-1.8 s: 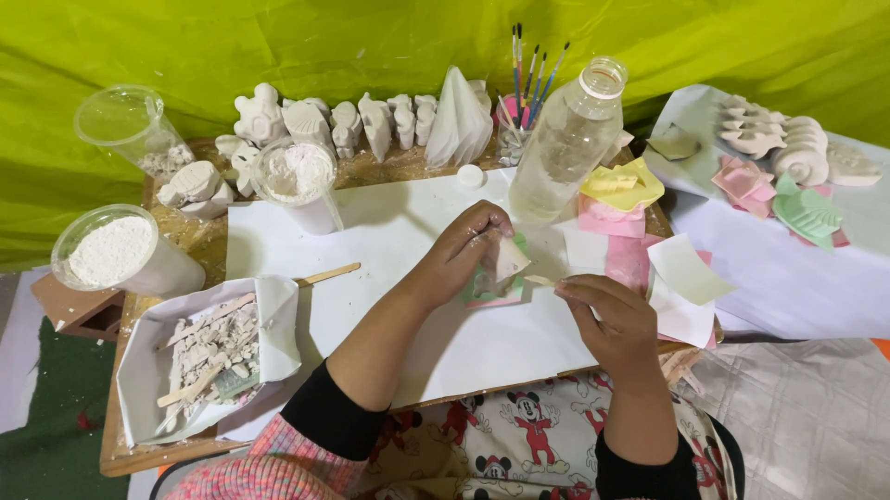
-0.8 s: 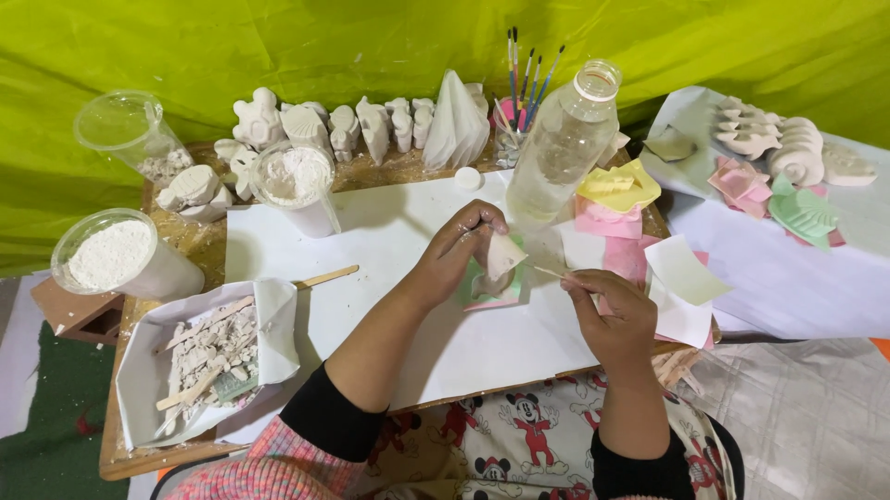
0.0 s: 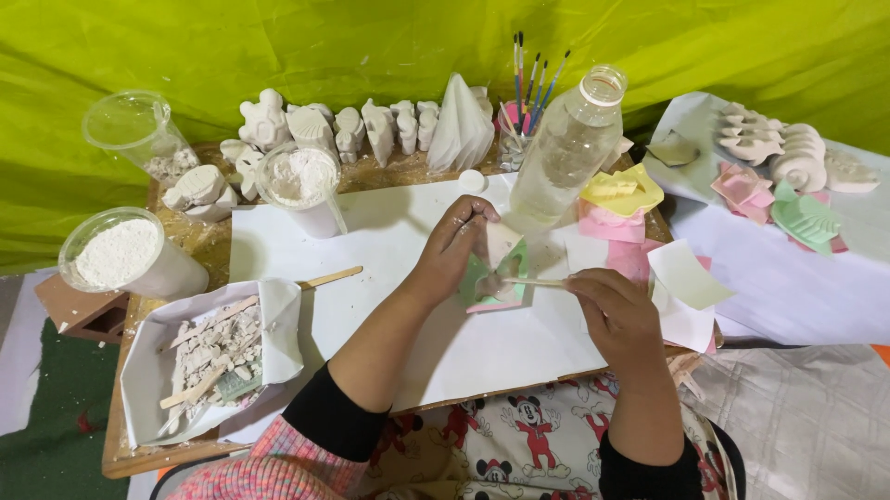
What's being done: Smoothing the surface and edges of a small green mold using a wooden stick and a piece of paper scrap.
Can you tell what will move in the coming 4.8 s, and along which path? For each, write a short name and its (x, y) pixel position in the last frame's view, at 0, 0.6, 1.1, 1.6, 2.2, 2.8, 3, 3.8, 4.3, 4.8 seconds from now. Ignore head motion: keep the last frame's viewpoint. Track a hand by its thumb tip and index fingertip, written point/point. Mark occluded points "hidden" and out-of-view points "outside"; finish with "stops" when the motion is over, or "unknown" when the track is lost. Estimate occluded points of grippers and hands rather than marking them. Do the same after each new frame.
wooden craft stick: (541, 282) (531, 280) (527, 281) (532, 281) (523, 279) (531, 283) (528, 283) (534, 276) (517, 284) (512, 294)
right hand: (576, 286)/(567, 284) (538, 281)/(536, 261) (530, 285)/(535, 271) (541, 283)/(552, 245) (537, 285)/(546, 245) (541, 286)/(549, 245) (539, 287)/(544, 248) (551, 292)/(546, 290) (533, 297)/(529, 296) (526, 305)/(519, 307)

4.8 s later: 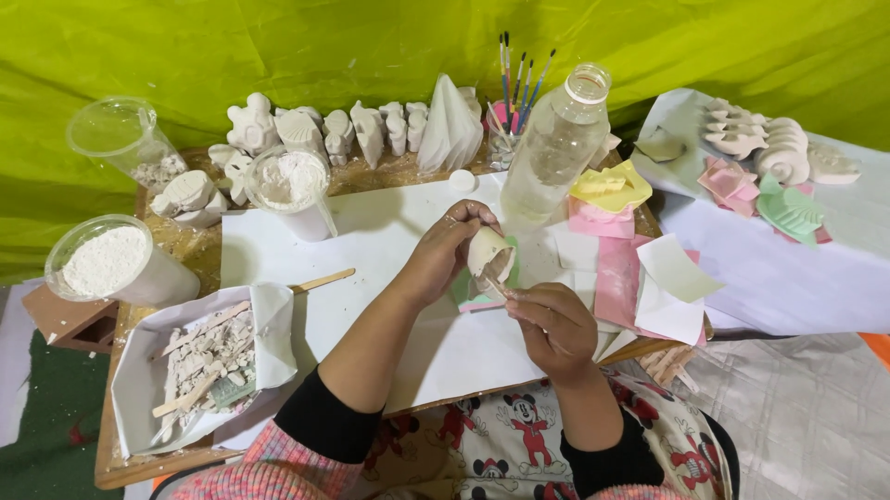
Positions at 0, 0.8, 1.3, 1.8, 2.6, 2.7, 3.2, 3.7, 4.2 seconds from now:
small white mixing cup: (489, 257) (494, 257) (496, 254) (498, 255) (460, 222) (461, 223) (440, 202) (457, 197) (458, 199)
wooden craft stick: (502, 292) (526, 271) (535, 274) (540, 272) (523, 280) (525, 279) (529, 282) (530, 279) (508, 264)
left hand: (475, 224)/(492, 219) (487, 234)/(487, 223) (491, 231)/(491, 227) (490, 229)/(493, 227) (431, 194)/(441, 193) (429, 194)/(439, 193) (414, 194)/(427, 189) (472, 218)/(447, 181) (481, 215)/(454, 183)
right hand: (516, 303)/(509, 305) (535, 273)/(530, 271) (547, 274)/(542, 274) (558, 273)/(552, 273) (563, 278)/(550, 278) (564, 280)/(551, 280) (564, 282)/(549, 281) (551, 277)/(539, 277) (517, 264)/(510, 240)

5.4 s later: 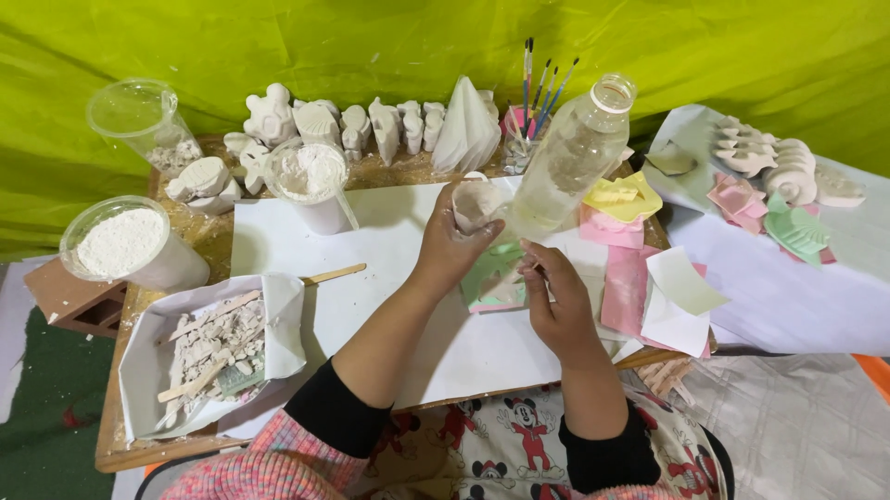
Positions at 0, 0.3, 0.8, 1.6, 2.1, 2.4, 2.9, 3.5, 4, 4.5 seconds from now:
small white mixing cup: (478, 204) (490, 217) (493, 221) (513, 249) (467, 216) (458, 214) (451, 209) stops
wooden craft stick: (523, 269) (522, 271) (518, 278) (540, 265) (493, 217) (482, 218) hidden hidden (474, 216) (474, 216)
left hand: (505, 225)/(476, 185) (510, 233)/(493, 190) (507, 240)/(499, 198) (509, 271)/(524, 225) (476, 228)/(467, 204) (467, 230)/(454, 199) (481, 221)/(435, 170) (485, 214)/(430, 155) (472, 202)/(429, 156) (448, 196)/(419, 156)
right hand: (537, 270)/(532, 240) (540, 271)/(534, 242) (534, 273)/(528, 244) (566, 275)/(568, 260) (567, 256)/(581, 232) (554, 277)/(556, 247) (545, 295)/(545, 258) (544, 293)/(531, 267) (554, 286)/(534, 268) (540, 290)/(525, 277)

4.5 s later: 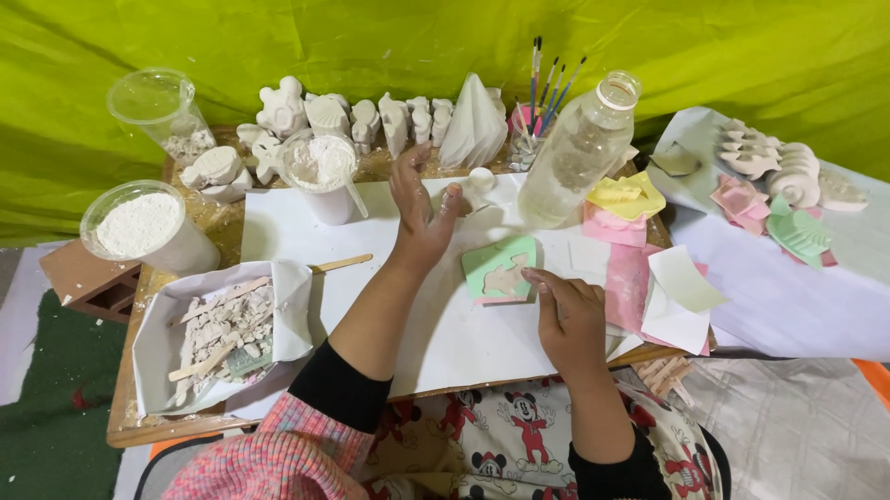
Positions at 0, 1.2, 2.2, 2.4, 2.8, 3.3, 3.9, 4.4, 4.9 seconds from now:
left hand: (456, 188)/(428, 149) (458, 204)/(446, 168) (465, 203)/(460, 178) (462, 204)/(458, 181) (452, 272)/(452, 261) (453, 290)/(478, 264) (457, 291)/(458, 263) (457, 274)/(461, 250) (465, 269)/(466, 250)
right hand: (543, 283)/(529, 270) (543, 290)/(535, 273) (558, 279)/(553, 249) (563, 279)/(561, 254) (530, 292)/(544, 260) (528, 296)/(541, 269) (544, 274)/(554, 251) (534, 247)/(543, 226) (535, 246)/(541, 226)

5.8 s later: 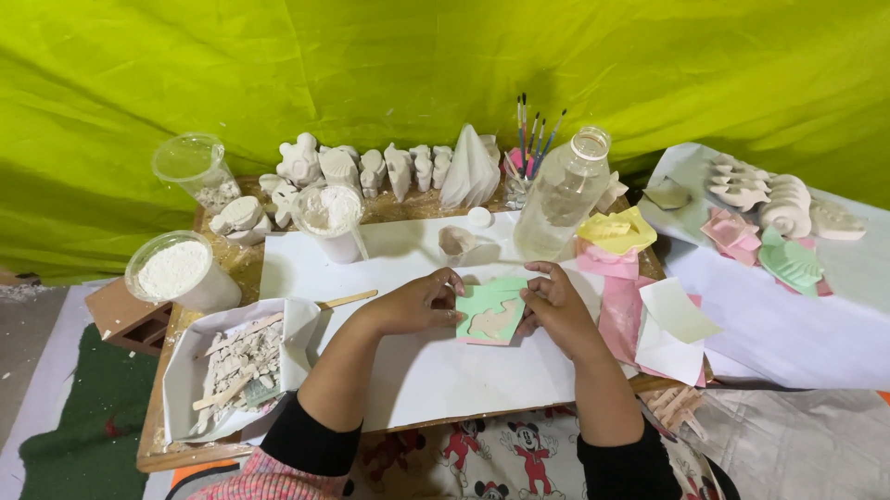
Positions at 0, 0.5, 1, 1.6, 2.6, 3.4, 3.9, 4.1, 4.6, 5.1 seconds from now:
small green mold with pink base: (491, 311) (485, 306) (485, 308) (484, 308) (482, 311) (482, 313) (479, 316) stops
curled white paper scrap: (677, 310) (677, 310) (677, 310) (677, 310) (677, 310) (677, 308) (565, 331) (531, 310) (535, 332) (532, 345)
left hand: (458, 315)/(458, 297) (450, 300)/(454, 292) (450, 300)/(454, 294) (449, 299)/(455, 296) (443, 300)/(451, 294) (443, 301)/(456, 293) (442, 302)/(451, 290) (442, 300)/(450, 291) stops
right hand: (527, 291)/(529, 268) (524, 294)/(527, 268) (525, 295)/(529, 268) (525, 295)/(527, 268) (596, 293)/(604, 281) (702, 325)/(737, 317) (577, 333)/(594, 330) (563, 326)/(575, 324) (548, 342)/(555, 339) (553, 350)/(557, 329)

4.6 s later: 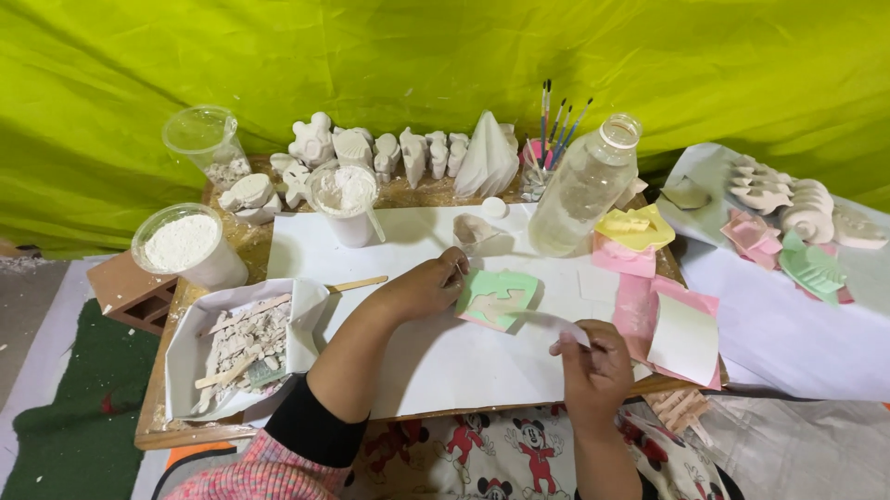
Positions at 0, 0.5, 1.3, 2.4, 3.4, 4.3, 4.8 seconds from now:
curled white paper scrap: (549, 325) (545, 339) (547, 329) (550, 354) (519, 346) (525, 332) (548, 301)
left hand: (456, 282)/(462, 277) (459, 283)/(463, 279) (513, 330)/(527, 315) (523, 341)/(535, 345) (447, 222)/(446, 223) (447, 257)/(447, 224) (450, 257)/(433, 222)
right hand: (566, 335)/(573, 332) (570, 344)/(576, 322) (568, 331)/(572, 328) (597, 331)/(574, 358) (550, 345)/(554, 337) (556, 336)/(560, 326) (560, 334)/(572, 318)

